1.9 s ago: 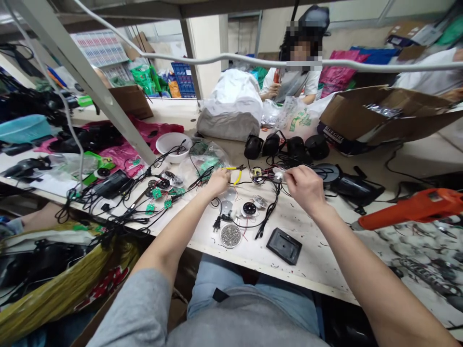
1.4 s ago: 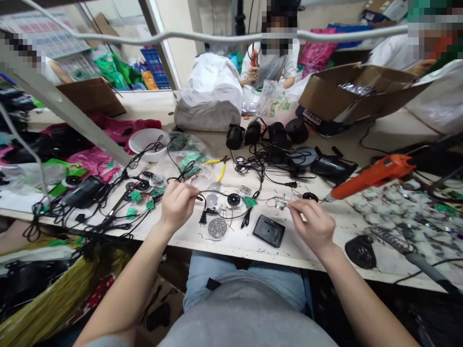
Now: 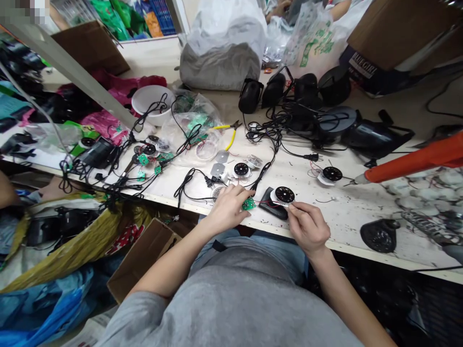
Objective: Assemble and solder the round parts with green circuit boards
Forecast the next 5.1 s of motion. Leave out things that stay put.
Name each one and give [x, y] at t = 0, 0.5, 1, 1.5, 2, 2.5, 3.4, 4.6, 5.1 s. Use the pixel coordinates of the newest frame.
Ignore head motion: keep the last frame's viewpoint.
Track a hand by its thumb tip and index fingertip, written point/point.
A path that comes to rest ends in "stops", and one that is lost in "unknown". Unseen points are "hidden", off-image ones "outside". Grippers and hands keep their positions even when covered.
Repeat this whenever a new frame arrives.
grey soldering iron: [454, 251] [454, 251] [454, 251] [454, 251] [454, 251] [454, 251] [454, 251] outside [347, 270]
left hand: [247, 211]/[254, 194] [251, 213]/[251, 192] [251, 213]/[250, 190] [251, 212]/[251, 190] [250, 212]/[251, 191] [279, 212]/[270, 200] [279, 211]/[264, 207] [278, 210]/[270, 209] [277, 206]/[264, 207]
right hand: [289, 208]/[285, 208] [289, 207]/[287, 207] [290, 204]/[289, 207] [290, 203]/[290, 207] [290, 204]/[290, 207] [288, 204]/[288, 207] [280, 211]/[276, 215] outside [310, 253]/[314, 244]

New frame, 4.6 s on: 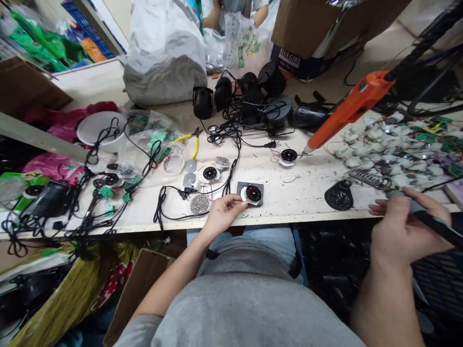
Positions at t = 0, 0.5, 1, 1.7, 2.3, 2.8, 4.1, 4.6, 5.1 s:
round black and clear plastic part: [252, 195] [252, 195] [252, 195] [252, 195] [252, 195] [252, 195] [250, 192] [251, 193] [246, 174]
grey soldering iron: [423, 216] [307, 239] [294, 235] [292, 234] [291, 232] [291, 231] [277, 205] [263, 195] [255, 176]
left hand: [250, 203]/[245, 204] [248, 200]/[239, 204] [254, 211]/[242, 201] [251, 211]/[244, 200] [250, 210]/[242, 202] [248, 210]/[243, 200] [248, 213]/[244, 208] [241, 207]/[243, 207] [234, 194]/[240, 194]
right hand: [392, 197]/[403, 193] [285, 233]/[286, 225] [273, 228]/[275, 217] [272, 227]/[273, 217] [272, 227]/[273, 216] [272, 225]/[273, 216] [259, 203]/[260, 186] [248, 199]/[253, 182] [245, 181]/[247, 166]

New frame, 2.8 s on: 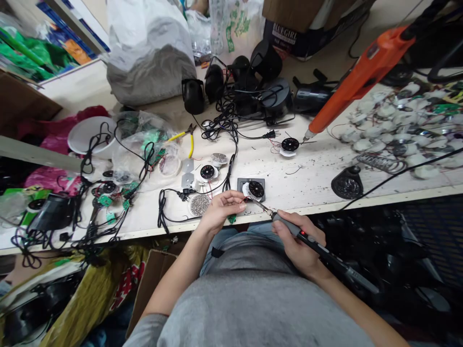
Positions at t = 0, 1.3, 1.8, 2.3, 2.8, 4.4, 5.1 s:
round black and clear plastic part: [254, 190] [251, 189] [251, 189] [245, 169] stops
small green circuit board: [232, 219] hidden hidden hidden hidden [216, 224] hidden
grey soldering iron: [297, 231] [279, 204] [263, 193] [254, 172] [259, 172] hidden [266, 203]
flat white LED plate: [187, 167] [187, 167] [187, 167] [187, 167] [187, 167] hidden [252, 182]
left hand: [249, 208]/[244, 198] [249, 211]/[245, 205] [243, 205]/[244, 205] [234, 191]/[240, 191] [241, 197]/[236, 189] [198, 185]/[195, 182] [238, 192]/[242, 190]
right hand: [276, 222]/[276, 212] [261, 200]/[260, 182] [248, 197]/[252, 178] [244, 177]/[246, 161] [250, 175]/[252, 159] unknown

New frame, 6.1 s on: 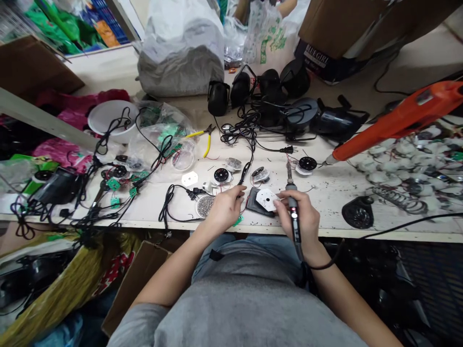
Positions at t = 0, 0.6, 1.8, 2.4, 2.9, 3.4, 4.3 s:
grey soldering iron: [293, 207] [280, 210] [267, 221] [268, 220] [353, 257] [396, 270] hidden
left hand: [239, 197]/[247, 187] [244, 203]/[249, 192] [254, 209]/[246, 210] [259, 216]/[250, 214] [258, 218]/[257, 215] [254, 213]/[255, 216] [256, 208]/[253, 208]
right hand: [276, 199]/[280, 193] [270, 201]/[269, 197] [258, 213]/[251, 206] [258, 214]/[251, 209] [329, 233]/[327, 218] [373, 243]/[376, 232] unknown

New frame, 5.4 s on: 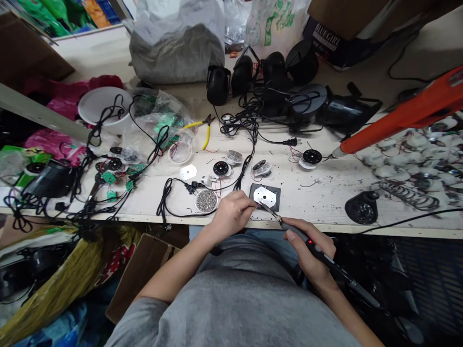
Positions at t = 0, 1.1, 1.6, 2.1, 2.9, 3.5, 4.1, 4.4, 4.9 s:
grey soldering iron: [307, 241] [305, 240] [313, 243] [281, 216] [283, 219] [302, 236] [302, 244] [301, 244] [312, 243]
right hand: [289, 229]/[283, 221] [287, 229]/[280, 222] [297, 234]/[292, 223] [269, 212]/[269, 196] [270, 205]/[265, 194] [283, 221]/[278, 211] [283, 233]/[275, 227] [282, 232]/[274, 227] [291, 230]/[282, 224]

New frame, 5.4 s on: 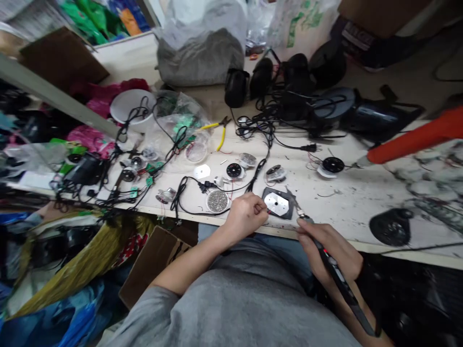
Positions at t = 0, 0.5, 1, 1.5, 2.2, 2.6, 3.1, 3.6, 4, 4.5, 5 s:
round black and clear plastic part: [275, 174] [277, 174] [277, 175] [279, 175] [285, 173] [278, 178] [279, 181] stops
grey soldering iron: [323, 253] [305, 188] [297, 184] [299, 188] [314, 189] [299, 188] [305, 202] [306, 203] [317, 215] [305, 234] [347, 280]
left hand: [261, 211]/[266, 213] [261, 212]/[265, 213] [260, 211]/[265, 212] [260, 211]/[266, 211] [273, 182]/[270, 168] [277, 191]/[267, 182] [269, 194]/[277, 167] [276, 196]/[280, 190] [268, 194]/[269, 198] [272, 212]/[273, 213] [273, 217]/[274, 222]
right hand: [302, 236]/[296, 222] [282, 181]/[288, 167] [278, 178]/[281, 166] [281, 180]/[285, 169] [285, 180]/[299, 166] [276, 183]/[286, 169] [278, 195]/[282, 184] [281, 193]/[287, 186] [292, 201]/[296, 194] [285, 220]/[288, 209] [322, 264]/[317, 242]

